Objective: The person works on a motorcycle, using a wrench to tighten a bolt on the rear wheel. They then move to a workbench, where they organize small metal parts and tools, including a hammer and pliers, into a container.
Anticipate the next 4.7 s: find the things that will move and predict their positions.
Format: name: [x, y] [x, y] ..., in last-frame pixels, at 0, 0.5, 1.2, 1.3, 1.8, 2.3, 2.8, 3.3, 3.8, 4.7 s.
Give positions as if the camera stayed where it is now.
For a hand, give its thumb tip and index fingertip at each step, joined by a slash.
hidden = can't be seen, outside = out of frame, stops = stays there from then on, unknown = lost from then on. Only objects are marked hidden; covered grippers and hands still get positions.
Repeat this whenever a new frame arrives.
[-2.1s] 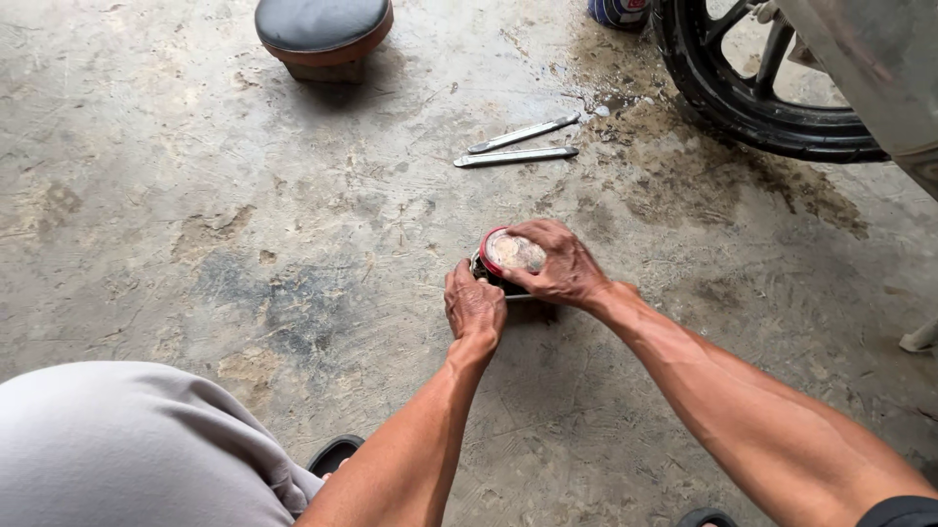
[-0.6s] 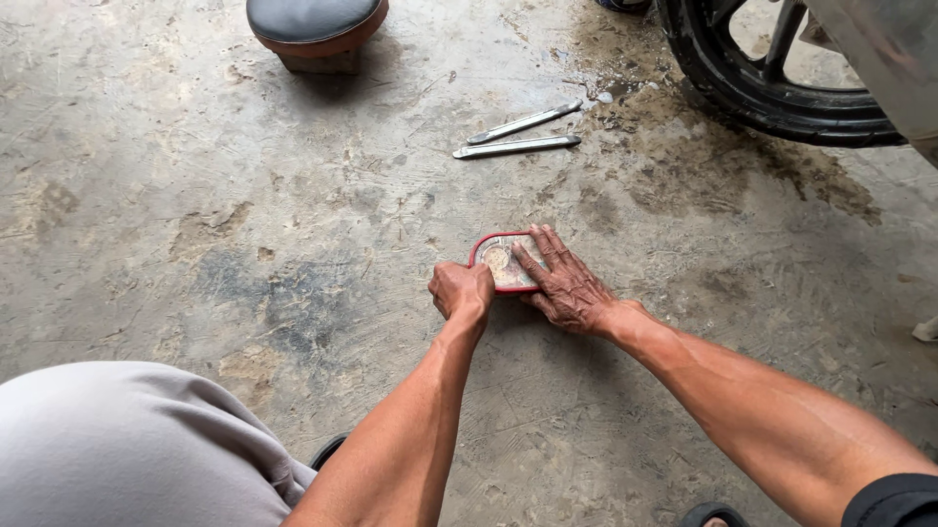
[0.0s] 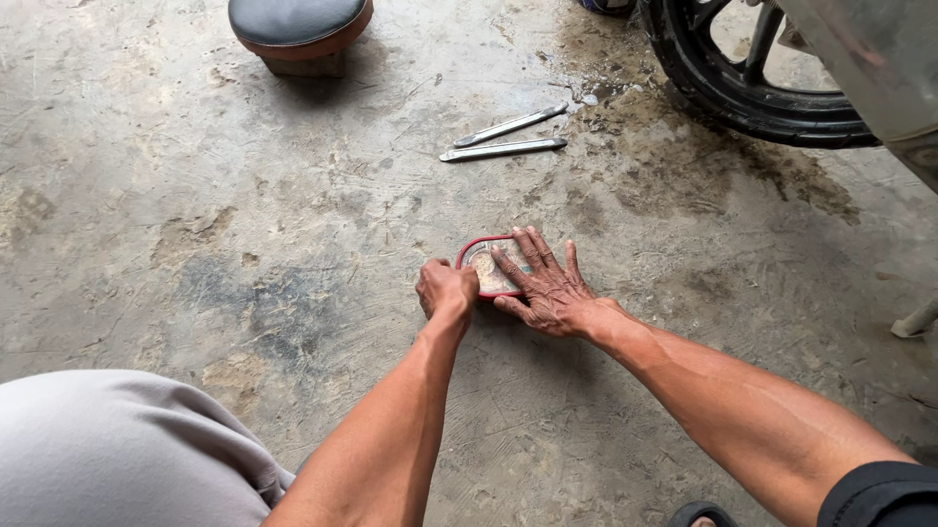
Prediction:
oval container with red-rimmed lid: [497, 268] [505, 263] [517, 259] [517, 257] [514, 265] [513, 262] [514, 263] [515, 264] [507, 273] [524, 249]
pair of metal tire levers: [506, 139] [506, 139] [506, 139] [506, 139] [506, 139] [506, 137] [512, 133] [529, 170] [583, 226] [585, 234]
left hand: [463, 281]/[449, 270] [520, 297]/[487, 245] [528, 264]/[500, 236] [526, 277]/[501, 239] [535, 285]/[505, 227] [533, 285]/[508, 226] [534, 284]/[512, 226] [534, 285]/[515, 228] [516, 292]/[487, 240] [536, 226]/[480, 243]
right hand: [499, 302]/[497, 250] [519, 301]/[515, 229] [518, 250]/[516, 234] [518, 249]/[518, 233] [519, 180]/[524, 149] [517, 156]/[513, 148] [512, 142]/[508, 127] [516, 171]/[532, 163] [576, 221]/[593, 217] [551, 217]/[579, 238]

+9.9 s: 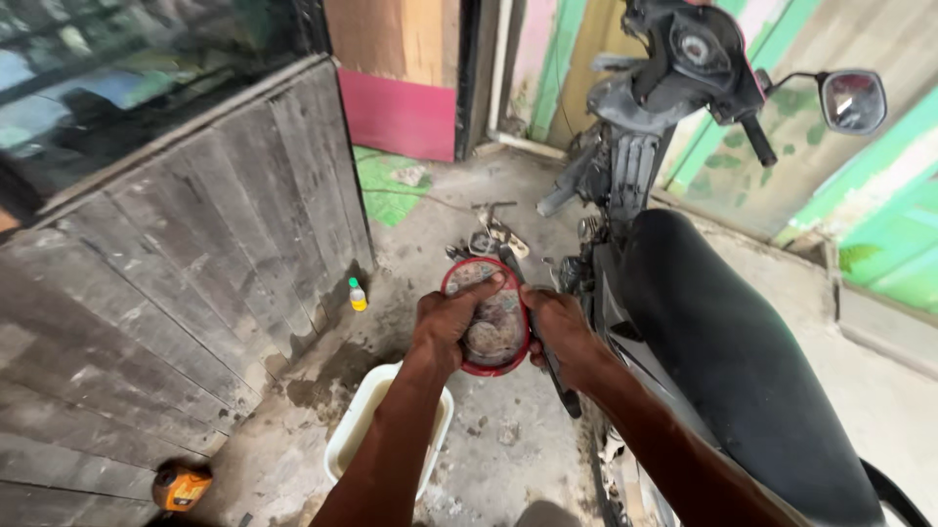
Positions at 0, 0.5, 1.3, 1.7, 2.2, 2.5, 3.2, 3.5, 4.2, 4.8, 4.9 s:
oval container with red-rimmed lid: [487, 316] [501, 243] [525, 150] [488, 96] [433, 32] [417, 13] outside outside outside outside outside
pair of metal tire levers: [541, 334] [550, 235] [569, 127] [519, 69] [453, 3] outside outside outside outside outside outside
left hand: [497, 277]/[492, 294] [511, 210]/[502, 233] [533, 116]/[524, 146] [493, 71]/[491, 95] [437, 4]/[431, 35] outside/[415, 14] outside outside outside outside outside
right hand: [526, 285]/[519, 309] [532, 217]/[527, 240] [549, 130]/[549, 148] [512, 73]/[509, 92] [451, 13]/[450, 30] outside/[433, 11] outside outside outside outside outside

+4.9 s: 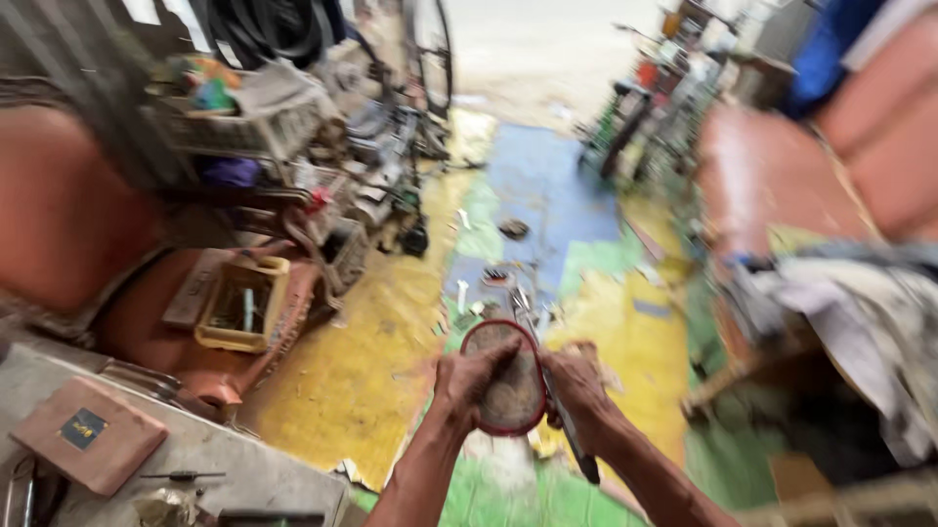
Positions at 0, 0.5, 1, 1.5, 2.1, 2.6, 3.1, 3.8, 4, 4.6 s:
oval container with red-rimmed lid: [504, 376] [428, 269] [325, 208] [212, 223] [208, 262] [224, 287] [231, 291] [255, 237] [274, 211] [323, 179]
pair of metal tire levers: [554, 392] [475, 290] [390, 215] [263, 220] [251, 285] [245, 306] stops
left hand: [517, 338]/[517, 345] [426, 249]/[427, 261] [324, 194]/[326, 207] [203, 213]/[208, 230] [200, 258]/[204, 276] [215, 285]/[221, 296] [221, 288]/[225, 304] [252, 232]/[251, 243] [276, 209]/[276, 221] [327, 177]/[324, 194]
right hand: [538, 348]/[543, 377] [448, 245]/[451, 271] [354, 188]/[360, 200] [254, 208]/[263, 211] [250, 275]/[246, 276] [236, 296]/[235, 304] [235, 292]/[224, 298] [273, 230]/[281, 253] [292, 220]/[296, 232] [339, 192]/[341, 202]

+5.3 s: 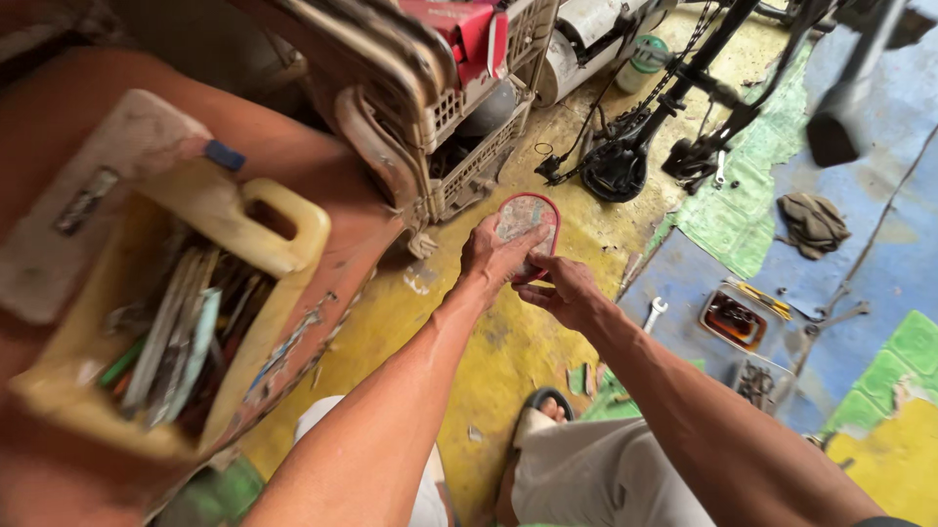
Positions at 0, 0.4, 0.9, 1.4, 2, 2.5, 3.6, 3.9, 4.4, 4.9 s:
oval container with red-rimmed lid: [525, 234] [515, 225] [521, 186] [521, 187] stops
left hand: [546, 228]/[523, 220] [528, 232]/[505, 223] [510, 230]/[479, 218] [510, 228]/[489, 216] [519, 228]/[501, 223] [561, 230]/[539, 231] outside unknown
right hand: [533, 253]/[526, 265] [516, 239]/[513, 242] [520, 197]/[517, 198] [528, 202]/[526, 203] [535, 217]/[534, 217] [569, 227]/[569, 235] outside unknown

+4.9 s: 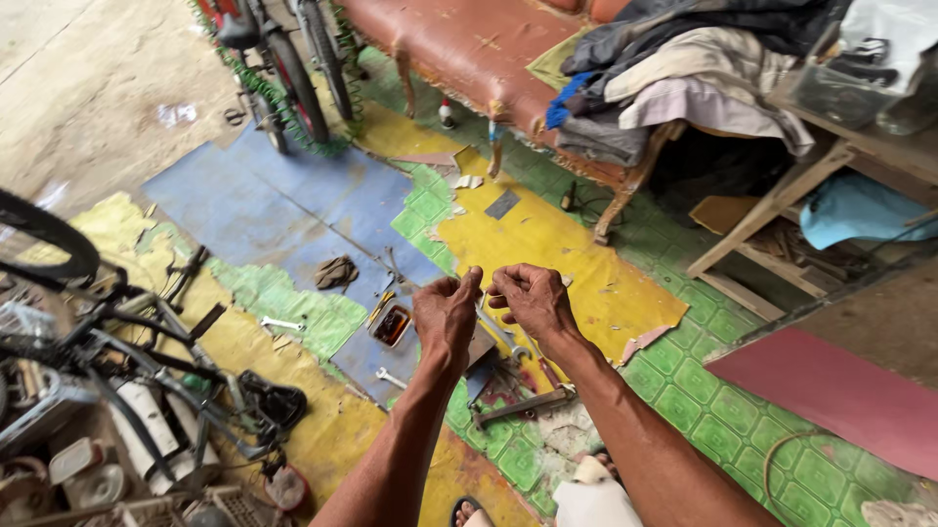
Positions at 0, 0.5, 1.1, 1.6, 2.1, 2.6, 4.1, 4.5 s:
left hand: [476, 270]/[471, 293] [610, 210]/[600, 243] [727, 184]/[695, 208] [704, 153]/[674, 178] [693, 181]/[674, 207] [667, 246]/[656, 265] [558, 355]/[560, 361] [557, 359]/[560, 363]
right hand: [496, 273]/[493, 280] [621, 237]/[611, 245] [729, 206]/[719, 216] [698, 175]/[689, 182] [685, 184]/[675, 190] [654, 244]/[644, 249] [598, 371]/[593, 367] [594, 370]/[591, 368]

